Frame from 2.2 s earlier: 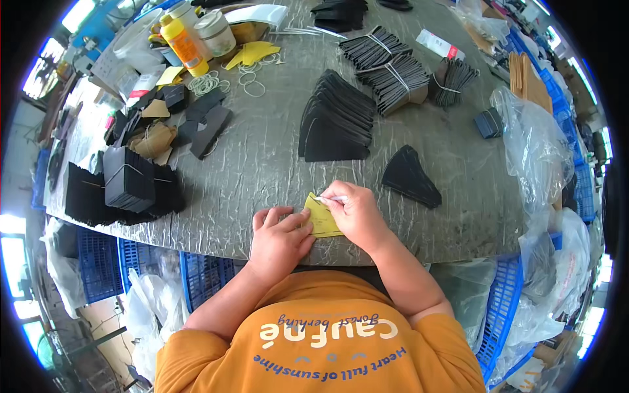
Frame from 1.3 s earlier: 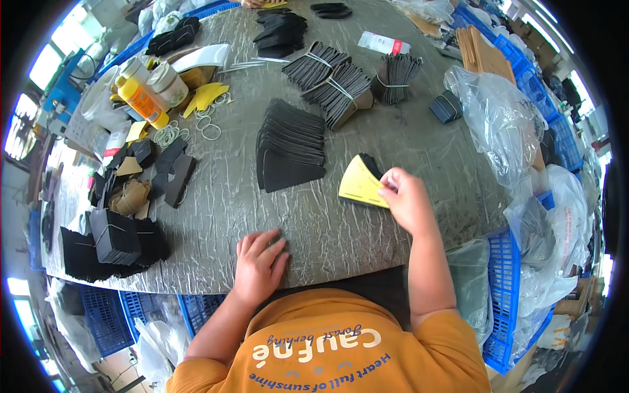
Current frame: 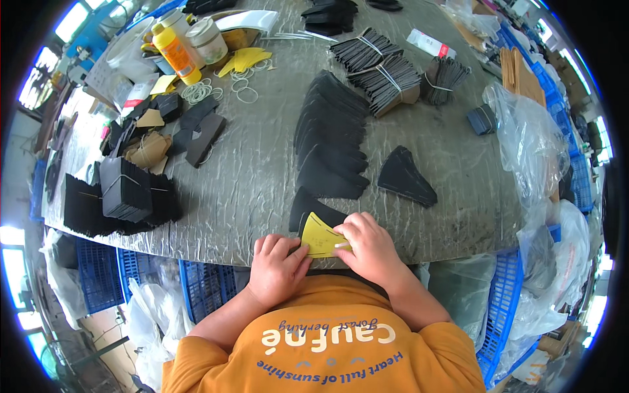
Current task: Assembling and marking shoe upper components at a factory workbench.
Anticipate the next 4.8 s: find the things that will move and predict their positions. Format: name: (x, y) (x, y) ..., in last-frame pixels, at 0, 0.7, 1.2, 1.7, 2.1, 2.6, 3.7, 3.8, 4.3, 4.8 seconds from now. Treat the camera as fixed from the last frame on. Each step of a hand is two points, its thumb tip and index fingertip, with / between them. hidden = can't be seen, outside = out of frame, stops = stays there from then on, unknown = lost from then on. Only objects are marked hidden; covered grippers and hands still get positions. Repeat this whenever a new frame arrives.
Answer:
yellow card template: (320, 237) (320, 237) (319, 232) (325, 236) (318, 236) (324, 236) (317, 222) stops
white marking pen: (342, 245) (344, 247) (329, 254) (377, 234) (328, 219) (372, 232) (345, 221) (340, 224) (341, 236) (346, 223)
left hand: (303, 264)/(305, 249) (303, 260)/(306, 248) (304, 260)/(305, 248) (304, 259)/(306, 246) (305, 259)/(306, 247) (303, 259)/(304, 247) (300, 259)/(303, 244) (299, 249)/(302, 232) stops
right hand: (337, 250)/(337, 233) (338, 251)/(334, 231) (318, 258)/(324, 254) (368, 238)/(374, 237) (318, 221)/(321, 219) (367, 234)/(367, 231) (336, 224)/(337, 218) (334, 228)/(335, 220) (334, 244)/(329, 220) (336, 230)/(335, 217)

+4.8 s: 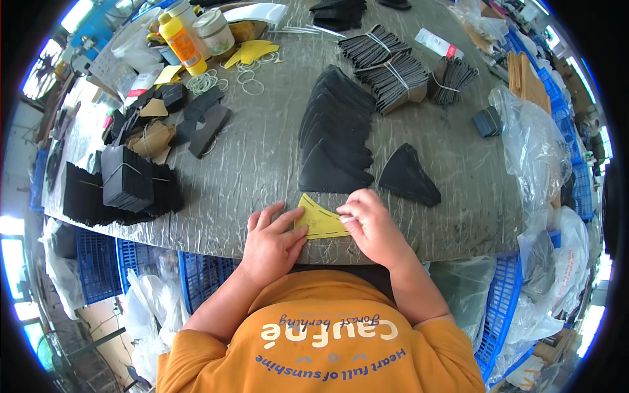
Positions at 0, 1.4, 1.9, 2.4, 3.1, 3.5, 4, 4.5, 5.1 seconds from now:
yellow card template: (319, 220) (317, 220) (361, 194) (400, 171) (328, 227) (327, 227) (327, 227) (331, 228) (324, 220)
white marking pen: (348, 219) (328, 199) (350, 212) (350, 221) (351, 233) (345, 243) (345, 244) (394, 222) (326, 242)
black curved shoe piece: hidden hidden hidden (398, 188) (407, 175) stops
right hand: (338, 225)/(338, 212) (317, 201)/(317, 201) (351, 215)/(348, 207) (418, 179)/(423, 177) (345, 234)/(346, 226) (337, 250)/(342, 226) (336, 250)/(341, 228) (382, 211)/(380, 210) (321, 246)/(324, 243)

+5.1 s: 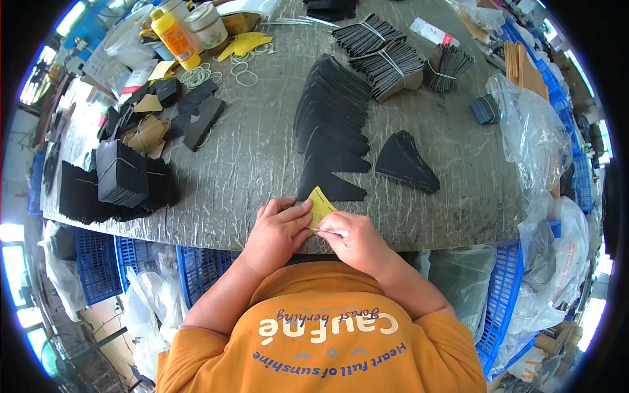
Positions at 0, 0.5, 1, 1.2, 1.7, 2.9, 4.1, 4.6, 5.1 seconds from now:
yellow card template: (320, 209) (328, 218) (328, 218) (328, 218) (321, 216) (326, 216) (289, 169) (293, 176) (331, 228)
white marking pen: (322, 231) (367, 210) (344, 203) (373, 224) (336, 222) (350, 227) (377, 218) (361, 216) (360, 239)
black curved shoe piece: (327, 184) (327, 184) (327, 184) (327, 184) (327, 184) hidden (347, 217) (332, 230) hidden
right hand: (318, 235)/(321, 232) (354, 212)/(357, 210) (335, 203)/(335, 202) (362, 226)/(366, 227) (336, 227)/(343, 219) (345, 232)/(349, 219) (352, 235)/(357, 223) (338, 238)/(344, 222) (356, 248)/(358, 228)

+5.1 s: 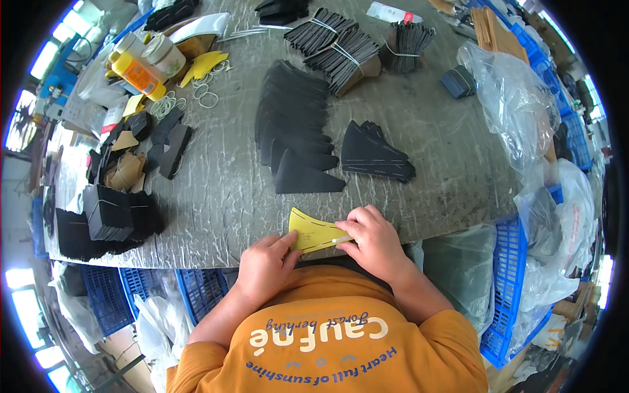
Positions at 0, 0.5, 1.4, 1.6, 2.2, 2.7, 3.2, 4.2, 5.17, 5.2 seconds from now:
yellow card template: (313, 232) (314, 233) (314, 232) (320, 244) (314, 257) (289, 227) (302, 211) stops
white marking pen: (343, 240) (344, 239) (343, 220) (340, 214) (330, 197) (323, 184) (333, 220) (334, 213) (352, 205) (345, 205)
black curved shoe piece: hidden hidden hidden (323, 224) (351, 167) (365, 153) stops
left hand: (293, 257)/(290, 236) (296, 259)/(295, 237) (298, 257)/(298, 237) (296, 267)/(297, 245) (281, 268)/(289, 257) (263, 245)/(265, 236) (286, 236)/(285, 224) (279, 237)/(285, 218) stops
right hand: (341, 249)/(339, 229) (341, 247)/(339, 229) (338, 221)/(336, 217) (353, 207)/(348, 200) (377, 166)/(373, 155) (323, 199)/(326, 181) (325, 234)/(323, 207) (326, 215)/(328, 207) (341, 210)/(345, 207) (338, 208)/(342, 205)

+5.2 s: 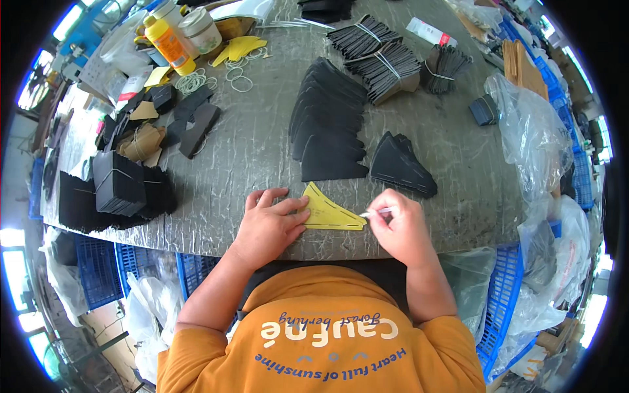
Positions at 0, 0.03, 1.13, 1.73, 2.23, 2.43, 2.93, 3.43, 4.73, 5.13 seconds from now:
yellow card template: (326, 212) (326, 212) (325, 211) (325, 211) (320, 210) (356, 177) (423, 165) (454, 149) (392, 184) (329, 210)
white marking pen: (376, 212) (370, 211) (350, 203) (355, 210) (341, 213) hidden hidden hidden hidden (358, 221)
black curved shoe piece: hidden hidden hidden hidden hidden hidden (391, 164) (423, 155) stops
black curved shoe piece: (328, 163) (328, 163) (328, 163) (328, 163) (328, 163) (328, 163) (328, 163) (328, 163) (333, 208) (311, 190)
left hand: (296, 231)/(306, 215) (296, 231)/(306, 214) (298, 233)/(308, 215) (296, 231)/(306, 215) (294, 229)/(303, 212) (304, 229)/(310, 206) (380, 184)/(372, 136) (417, 170)/(439, 139) (312, 247)/(320, 222) (310, 241)/(314, 223)
right hand: (365, 215)/(370, 213) (363, 213)/(368, 211) (345, 205)/(347, 204) (348, 212)/(351, 211) (342, 217)/(346, 206) (379, 193)/(384, 185) (424, 184)/(423, 183) (449, 167)/(446, 163) (406, 208)/(412, 197) (350, 225)/(348, 205)

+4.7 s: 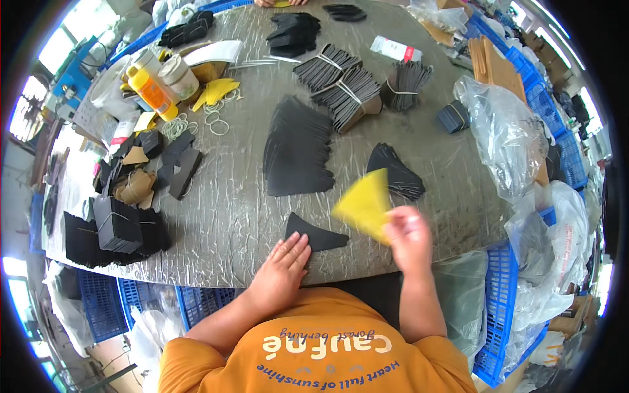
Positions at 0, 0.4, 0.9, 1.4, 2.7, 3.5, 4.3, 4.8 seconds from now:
yellow card template: (366, 205) (310, 237) (310, 240) (306, 234) (308, 239) (311, 240) (310, 237) (310, 242)
white marking pen: hidden (338, 245) (340, 249) (320, 250) (314, 220) (332, 236) (337, 231) (335, 252)
black curved shoe piece: (313, 235) (289, 220) (289, 221) (288, 221) (290, 222) (290, 222) (390, 171) (390, 171)
left hand: (299, 273)/(304, 249) (295, 268)/(296, 251) (294, 263)/(296, 249) (292, 263)/(296, 244) (292, 263)/(297, 244) (293, 263)/(299, 243) (294, 282)/(297, 266) (297, 266)/(298, 250)
right hand: (383, 226)/(386, 215) (331, 249)/(327, 231) (331, 256)/(328, 234) (315, 251)/(321, 250) (308, 222)/(311, 220) (329, 238)/(333, 229) (328, 237)/(328, 230) (326, 262)/(324, 238)

